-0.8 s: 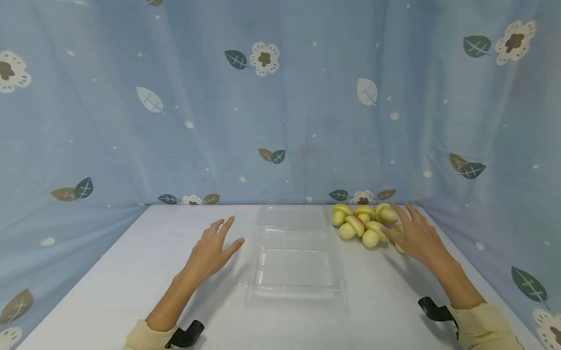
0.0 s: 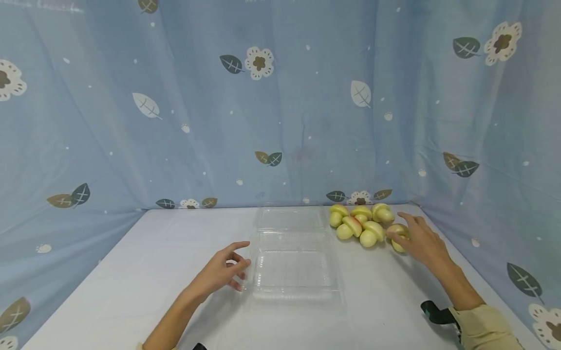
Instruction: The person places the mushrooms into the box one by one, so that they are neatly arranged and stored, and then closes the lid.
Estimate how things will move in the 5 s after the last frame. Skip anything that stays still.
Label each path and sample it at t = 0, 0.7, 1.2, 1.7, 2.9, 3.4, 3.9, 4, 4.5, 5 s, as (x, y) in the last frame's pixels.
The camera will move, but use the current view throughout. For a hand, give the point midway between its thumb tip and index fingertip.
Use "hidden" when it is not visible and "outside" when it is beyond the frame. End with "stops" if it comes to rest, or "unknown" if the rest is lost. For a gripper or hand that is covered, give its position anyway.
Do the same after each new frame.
yellow toy mushroom: (398, 238) (397, 236) (396, 235) (396, 236) (398, 230) (391, 224) (378, 217) (375, 217) (356, 218) (335, 221)
right hand: (394, 225) (395, 232) (395, 235) (393, 236) (396, 231) (390, 223) (378, 218) (375, 217) (355, 220) (332, 224)

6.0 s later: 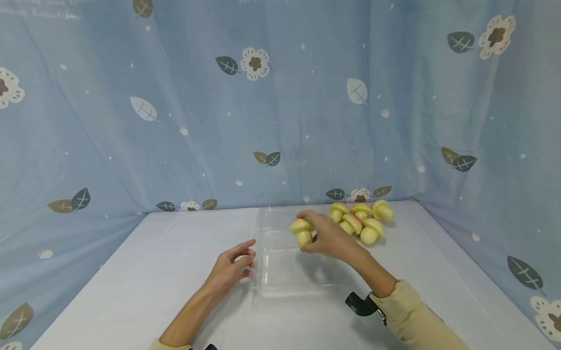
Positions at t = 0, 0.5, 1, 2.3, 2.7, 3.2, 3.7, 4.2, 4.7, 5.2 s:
yellow toy mushroom: (302, 231) (288, 237) (279, 244) (272, 251) stops
right hand: (296, 234) (284, 240) (274, 247) (268, 253) (267, 254) (270, 252) (277, 246) (295, 233) (319, 224) (338, 222)

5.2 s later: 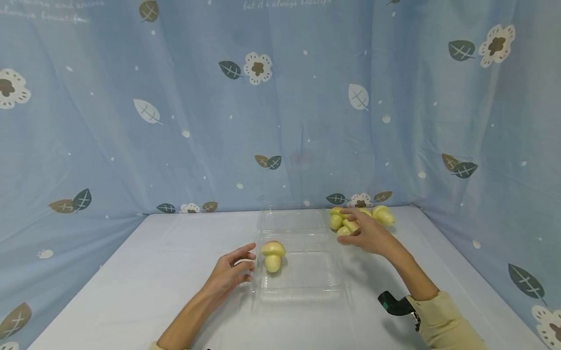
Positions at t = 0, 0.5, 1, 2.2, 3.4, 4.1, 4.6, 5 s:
right hand: (338, 226) (355, 224) (367, 226) (369, 232) (369, 235) (370, 234) (373, 230) (372, 227)

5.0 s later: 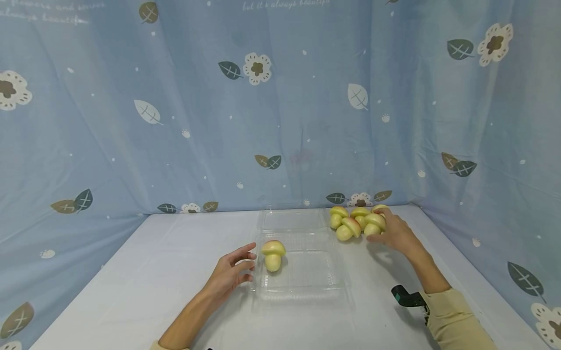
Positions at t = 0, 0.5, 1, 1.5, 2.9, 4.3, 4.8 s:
yellow toy mushroom: (374, 226) (371, 221) (363, 220) (355, 222) (321, 232) (296, 251) (297, 253)
right hand: (372, 226) (368, 221) (361, 221) (352, 223) (316, 234) (291, 254) (293, 256)

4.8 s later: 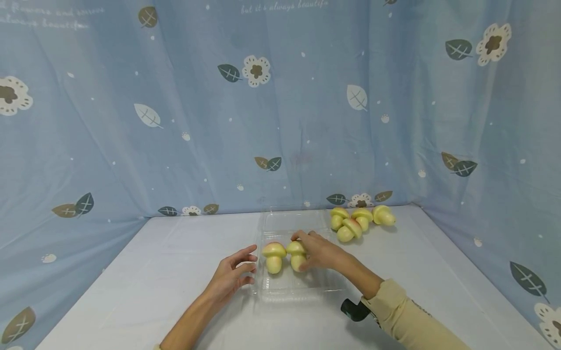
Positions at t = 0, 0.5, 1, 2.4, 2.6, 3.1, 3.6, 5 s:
right hand: (293, 257) (296, 256) (299, 253) (332, 236) (337, 238) (354, 238) (367, 237) (384, 212)

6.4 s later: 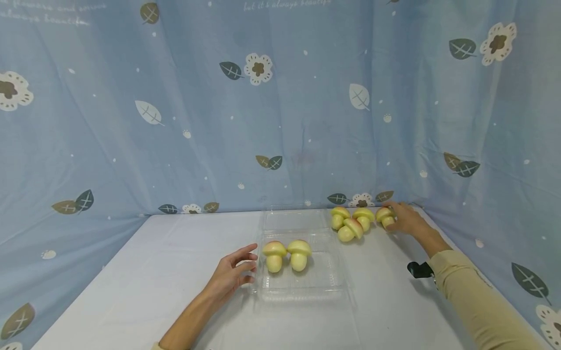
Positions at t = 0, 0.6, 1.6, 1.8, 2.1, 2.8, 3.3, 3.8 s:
yellow toy mushroom: (386, 217) (386, 218) (390, 217) (390, 215) (388, 214) (383, 216) (377, 216) (369, 218)
right hand: (386, 218) (385, 218) (389, 217) (389, 215) (387, 215) (382, 217) (376, 218) (367, 221)

